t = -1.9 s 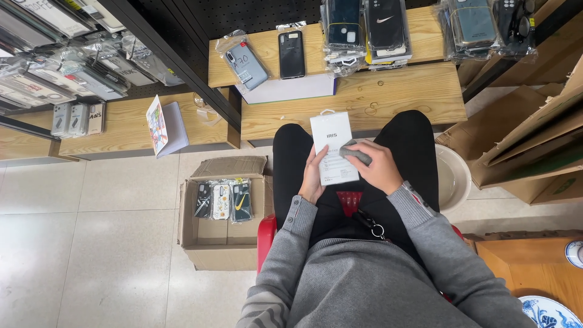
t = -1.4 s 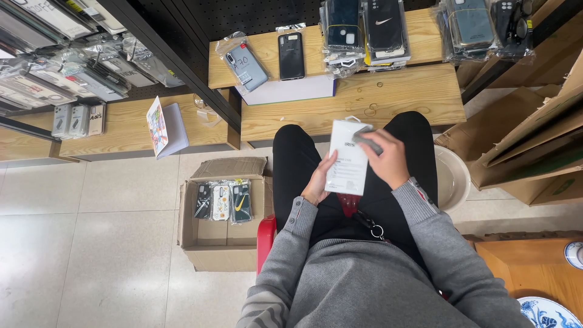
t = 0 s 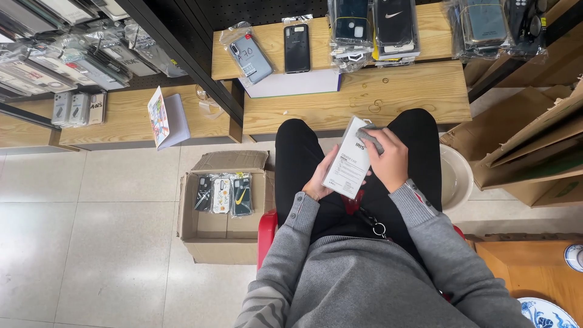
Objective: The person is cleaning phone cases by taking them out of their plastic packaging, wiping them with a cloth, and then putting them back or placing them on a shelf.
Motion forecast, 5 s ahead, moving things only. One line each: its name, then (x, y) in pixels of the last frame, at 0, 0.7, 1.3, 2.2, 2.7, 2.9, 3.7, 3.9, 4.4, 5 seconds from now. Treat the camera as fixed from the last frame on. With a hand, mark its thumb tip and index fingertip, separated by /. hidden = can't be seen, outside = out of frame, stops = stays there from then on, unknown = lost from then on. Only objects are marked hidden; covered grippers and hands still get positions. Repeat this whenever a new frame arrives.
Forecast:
phone case in white retail box: (351, 159) (355, 165) (354, 167) (293, 39) (293, 42) stops
gray cleaning cloth: (369, 138) (369, 139) (365, 139) (375, 138) (373, 139) (374, 139) (372, 141) (373, 141) (371, 142) (345, 157)
bagged light blue A70 phone case: (249, 56) (249, 56) (249, 56) (249, 56) (249, 56) (249, 56) (247, 54) (243, 49) (308, 119) (326, 141)
left hand: (340, 139)/(366, 151) (350, 147)/(371, 162) (352, 147)/(371, 162) (308, 38)/(276, 18) (313, 37)/(278, 20) (293, 33)/(269, 24) (261, 67)/(236, 76) (254, 52)/(242, 57) (314, 129)/(295, 118) (315, 141)/(328, 138)
right hand: (364, 138)/(364, 133) (364, 140)/(368, 138) (358, 138)/(362, 135) (373, 126)/(372, 127) (372, 127)/(371, 129) (372, 127)/(371, 129) (369, 129)/(369, 129) (369, 130)/(369, 130) (369, 130)/(369, 128) (340, 160)/(336, 156)

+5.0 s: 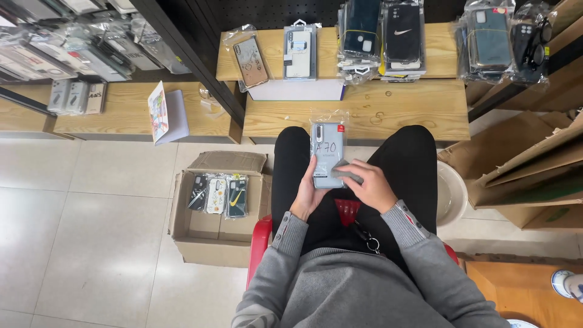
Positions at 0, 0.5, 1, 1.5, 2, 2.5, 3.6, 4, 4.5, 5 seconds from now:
gray cleaning cloth: (346, 171) (377, 155) (338, 170) (366, 158) (349, 166) (371, 158) (326, 181) (336, 172) (363, 157) (375, 151)
bagged light blue A70 phone case: (328, 153) (351, 170) (337, 155) (347, 167) (330, 154) (351, 175) (337, 156) (331, 154) (342, 160) (351, 170)
left hand: (317, 153)/(329, 149) (341, 165)/(356, 167) (324, 154)/(339, 155) (333, 161)/(346, 164) (314, 152)/(334, 152) (337, 163)/(361, 176) (301, 155)/(330, 151) (304, 153)/(325, 146) (338, 162)/(335, 149) (356, 191)/(349, 159)
right hand: (341, 174)/(336, 170) (369, 151)/(370, 147) (336, 175)/(331, 169) (358, 156)/(357, 150) (341, 167)/(341, 162) (362, 152)/(363, 150) (328, 187)/(323, 181) (333, 176)/(328, 173) (355, 156)/(358, 151) (369, 147)/(370, 143)

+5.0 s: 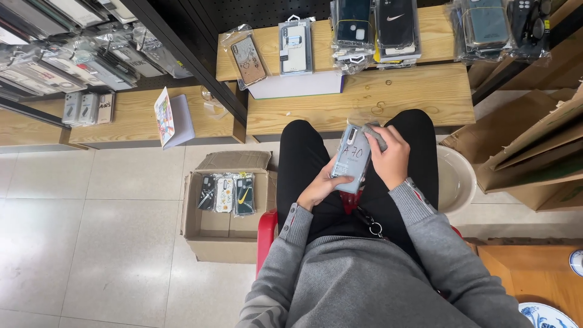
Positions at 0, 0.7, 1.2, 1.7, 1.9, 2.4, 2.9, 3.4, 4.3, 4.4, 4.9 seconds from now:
gray cleaning cloth: (374, 137) (363, 145) (339, 166) (333, 170) (337, 166) (348, 155) (368, 142) (384, 137) (356, 155) (352, 157) (361, 146)
bagged light blue A70 phone case: (352, 158) (340, 148) (315, 140) (341, 153) (346, 156) (348, 152) (354, 161) (353, 161) (330, 149) (330, 146) (340, 154)
left hand: (358, 178)/(350, 147) (334, 153)/(330, 140) (299, 141)/(313, 135) (315, 147)/(344, 150) (321, 148)/(355, 159) (328, 151)/(353, 158) (342, 156)/(358, 156) (345, 157)/(362, 159) (333, 146)/(329, 140) (331, 143)/(325, 136) (332, 144)/(349, 150)
right hand: (367, 133)/(369, 129) (354, 144)/(354, 141) (332, 170)/(330, 166) (331, 171)/(328, 167) (336, 167)/(332, 162) (344, 158)/(344, 150) (361, 140)/(365, 138) (374, 130)/(378, 132) (344, 154)/(344, 151) (344, 157)/(343, 153) (354, 145)/(354, 141)

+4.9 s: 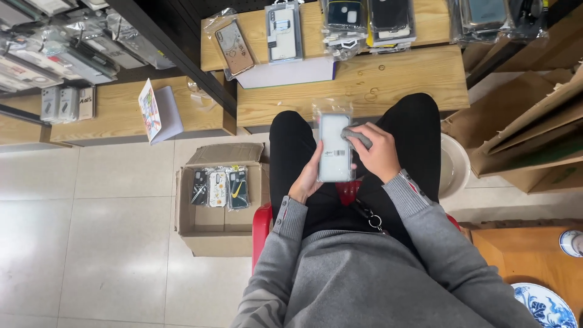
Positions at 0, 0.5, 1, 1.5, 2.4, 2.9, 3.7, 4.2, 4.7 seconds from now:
gray cleaning cloth: (356, 137) (345, 148) (368, 132) (368, 130) (379, 120) (332, 142) (340, 127) (331, 136) (326, 145)
bagged light blue A70 phone case: (334, 147) (325, 141) (345, 154) (341, 151) (334, 146) (330, 143) (337, 147) (332, 145) (326, 142)
left hand: (326, 136)/(344, 141) (309, 132)/(327, 131) (338, 144)/(355, 154) (323, 138)/(349, 147) (319, 131)/(343, 141) (310, 137)/(335, 137) (313, 137)/(342, 143) (308, 135)/(338, 137) (297, 134)/(331, 135)
right hand: (349, 136)/(349, 132) (338, 152)/(335, 147) (359, 128)/(361, 126) (362, 126)/(362, 123) (378, 113)/(388, 103) (330, 156)/(324, 147) (344, 142)/(335, 131) (338, 148)/(325, 138) (334, 156)/(321, 148)

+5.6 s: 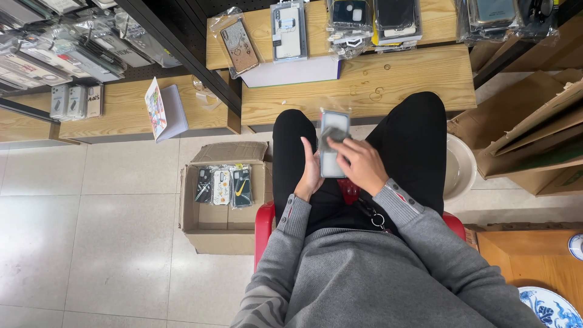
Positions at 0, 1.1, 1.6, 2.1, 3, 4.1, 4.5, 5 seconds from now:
gray cleaning cloth: (332, 139) (348, 127) (347, 131) (338, 142) (345, 129) (328, 158) (335, 149) (361, 123)
bagged light blue A70 phone case: (334, 143) (336, 144) (335, 144) (328, 141) (342, 149) (320, 138) (316, 137) (342, 147)
left hand: (304, 136)/(336, 139) (309, 132)/(332, 133) (309, 133)/(338, 134) (302, 134)/(333, 132) (333, 136)/(341, 139) (305, 137)/(324, 135) (303, 133)/(319, 129) (329, 145)/(344, 152)
right hand: (340, 150)/(327, 146) (355, 141)/(345, 133) (354, 144)/(344, 137) (346, 153)/(336, 148) (349, 145)/(338, 136) (337, 166)/(325, 168) (345, 155)/(334, 156) (369, 132)/(356, 125)

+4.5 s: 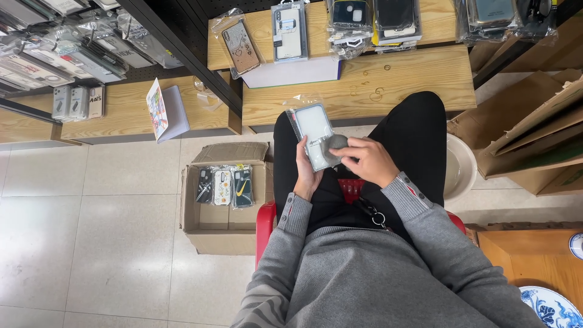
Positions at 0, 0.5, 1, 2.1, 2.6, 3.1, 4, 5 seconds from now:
gray cleaning cloth: (335, 148) (362, 122) (359, 122) (334, 146) (334, 146) (352, 126) (344, 137) (358, 124)
bagged light blue A70 phone case: (316, 136) (342, 146) (346, 150) (335, 144) (336, 145) (343, 152) (336, 144) (335, 148)
left hand: (303, 132)/(320, 128) (330, 144)/(344, 150) (346, 147)/(357, 155) (315, 137)/(346, 143) (312, 137)/(344, 144) (328, 139)/(356, 155) (325, 139)/(343, 142) (324, 138)/(353, 143)
right hand: (345, 154)/(335, 155) (369, 131)/(356, 124) (364, 134)/(350, 125) (342, 155)/(328, 152) (341, 156)/(326, 154) (356, 141)/(342, 131) (350, 150)/(336, 144) (366, 137)/(352, 128)

